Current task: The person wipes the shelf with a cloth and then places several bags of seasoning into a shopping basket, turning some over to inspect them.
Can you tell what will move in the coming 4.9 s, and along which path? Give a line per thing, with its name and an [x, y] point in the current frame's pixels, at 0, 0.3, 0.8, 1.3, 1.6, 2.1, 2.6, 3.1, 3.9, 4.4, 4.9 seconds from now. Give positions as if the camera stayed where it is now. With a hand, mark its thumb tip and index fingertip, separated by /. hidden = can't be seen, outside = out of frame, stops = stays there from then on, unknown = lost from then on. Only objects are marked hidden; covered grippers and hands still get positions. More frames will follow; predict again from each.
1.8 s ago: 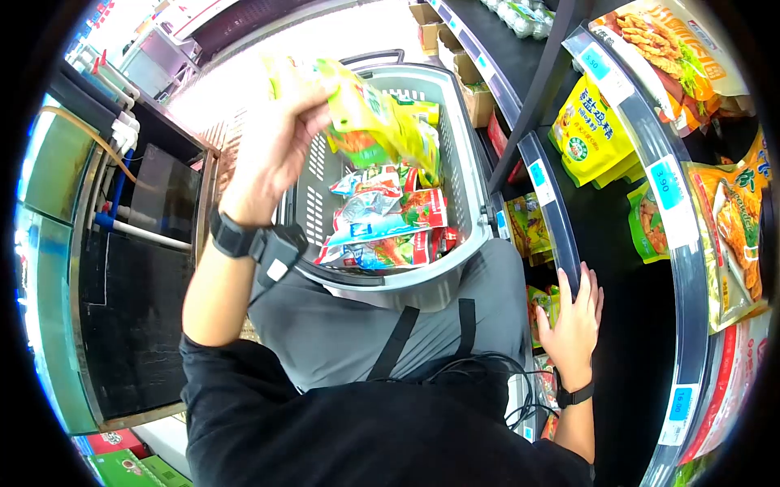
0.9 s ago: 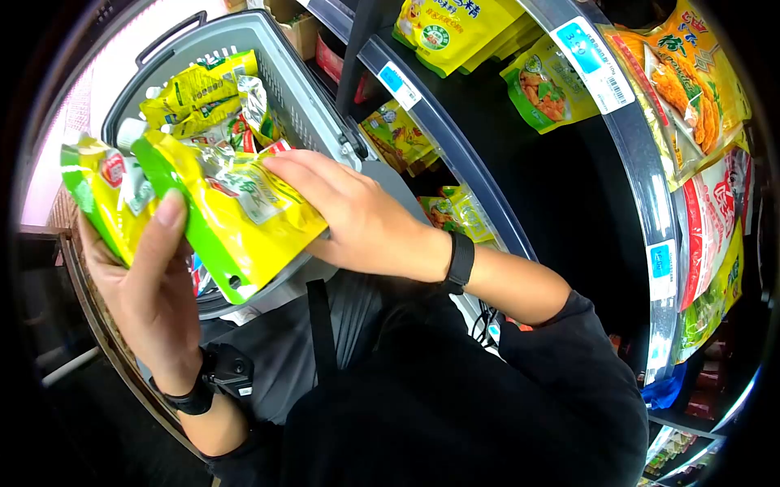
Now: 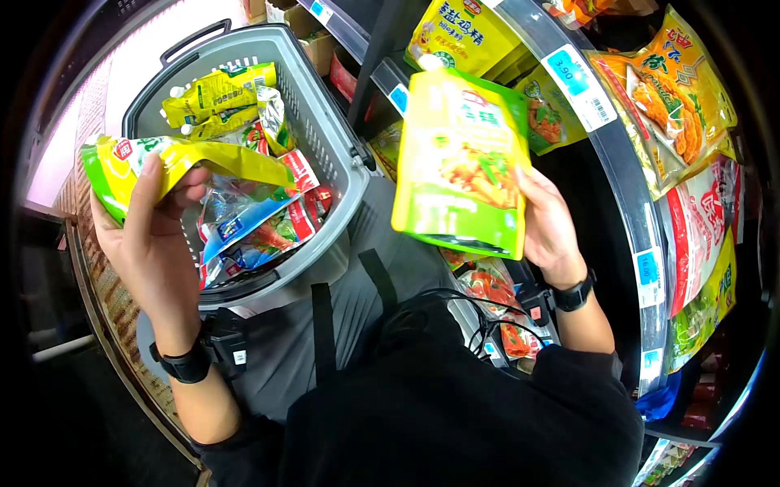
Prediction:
yellow-green spouted seasoning pouch with food picture: [463, 164] [538, 150] [537, 117] [539, 120] [548, 122] [548, 122] [548, 122] [548, 122] hidden hidden hidden
yellow-green spouted seasoning pouch with food picture: [177, 164] [194, 173] [196, 165] [209, 179] [229, 206] [323, 237] [511, 173] [538, 140] [541, 130] [535, 122] [528, 126]
left hand: [149, 162]/[139, 142] [163, 168]/[155, 151] [169, 159]/[157, 143] [173, 196]/[152, 141] [212, 216]/[192, 150] [349, 325]/[327, 200] [275, 219]/[288, 150] [283, 202]/[310, 165] [280, 191]/[311, 175] [282, 192]/[311, 180] [343, 202]/[360, 203]
right hand: [517, 164]/[492, 155] [577, 171]/[565, 156] [542, 142]/[545, 138] [541, 136]/[541, 143] [490, 221]/[506, 223] [381, 266]/[377, 221] [545, 202]/[515, 205] [534, 165]/[532, 150] [526, 159]/[540, 143] [525, 145]/[537, 133] [497, 200]/[492, 193]

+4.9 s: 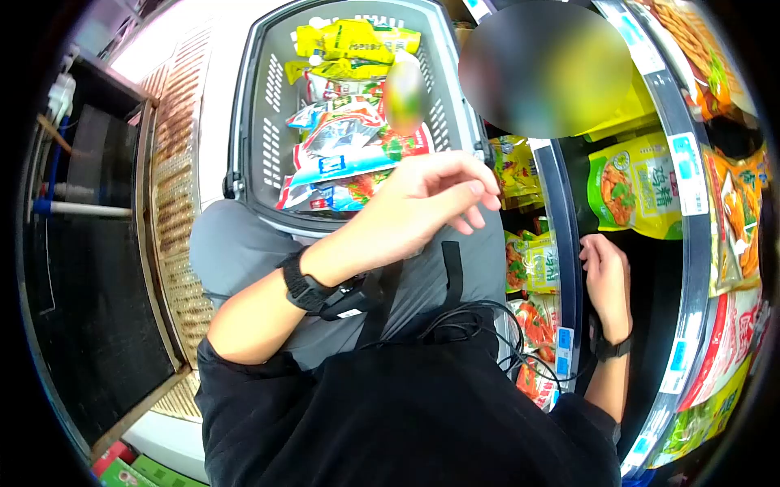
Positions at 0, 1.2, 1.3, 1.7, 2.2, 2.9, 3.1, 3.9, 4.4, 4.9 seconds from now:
yellow spouted pouch with cartoon chicken: [405, 93] [405, 93] [405, 93] [405, 93] [410, 85] [437, 117] [490, 189] [566, 276] [612, 333] [651, 297]
left hand: [488, 186]/[499, 195] [449, 170]/[454, 155] [438, 143]/[440, 128] [447, 93]/[400, 93] [411, 85]/[403, 90] [338, 102]/[353, 83] [420, 199]/[428, 176] [359, 310]/[380, 278] [467, 245]/[435, 247] [491, 277]/[467, 271]
right hand: [587, 246]/[586, 239] [561, 292]/[563, 253] [561, 294]/[563, 254] [574, 286]/[564, 254] [577, 286]/[565, 260] [555, 293]/[572, 239] [562, 264]/[527, 215] [623, 289]/[604, 251] [650, 353]/[650, 342] [664, 315]/[674, 312]

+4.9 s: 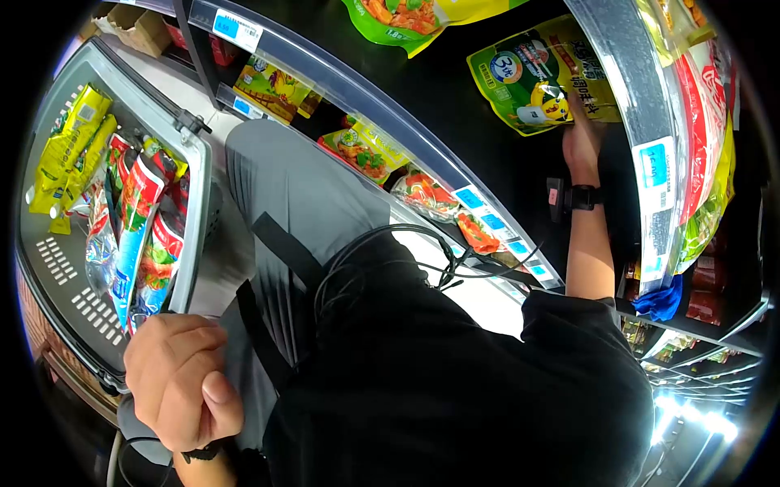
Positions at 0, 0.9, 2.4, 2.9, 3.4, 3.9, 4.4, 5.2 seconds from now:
yellow spouted pouch with cartoon chicken: [539, 79] [534, 46] [557, 41] [552, 37] [540, 42] [534, 47] [532, 43] [529, 28]
left hand: [224, 358]/[213, 355] [213, 322]/[210, 330] [279, 354]/[259, 347] [258, 320]/[253, 322] [266, 326]/[259, 314] [241, 314]/[238, 306] [233, 294]/[222, 289] [110, 259]/[110, 241]
right hand: [571, 91]/[582, 81] [523, 68]/[531, 68] [590, 50]/[587, 49] [600, 39]/[598, 24] [585, 51]/[585, 31] [561, 48]/[561, 36] [546, 34]/[547, 25] [506, 104]/[509, 77]

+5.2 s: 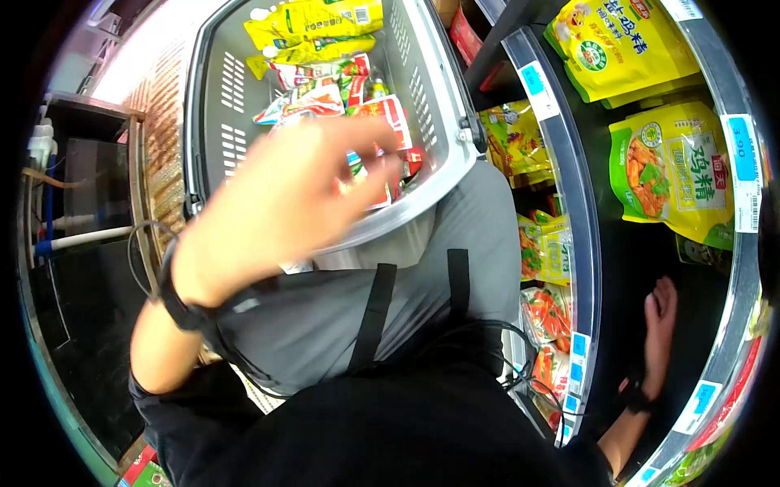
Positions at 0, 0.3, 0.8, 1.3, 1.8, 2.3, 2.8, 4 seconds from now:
yellow spouted pouch with cartoon chicken: [317, 21] [317, 21] [329, 22] [328, 28] [328, 26] [434, 172] [582, 333] [686, 264]
left hand: [383, 166]/[386, 151] [291, 36]/[283, 29] outside [291, 7]/[300, 21] outside [292, 62]/[397, 59] [522, 280]/[537, 294] [483, 276]/[493, 288]
right hand: [650, 295]/[663, 275] [576, 320]/[607, 274] [589, 315]/[608, 271] unknown

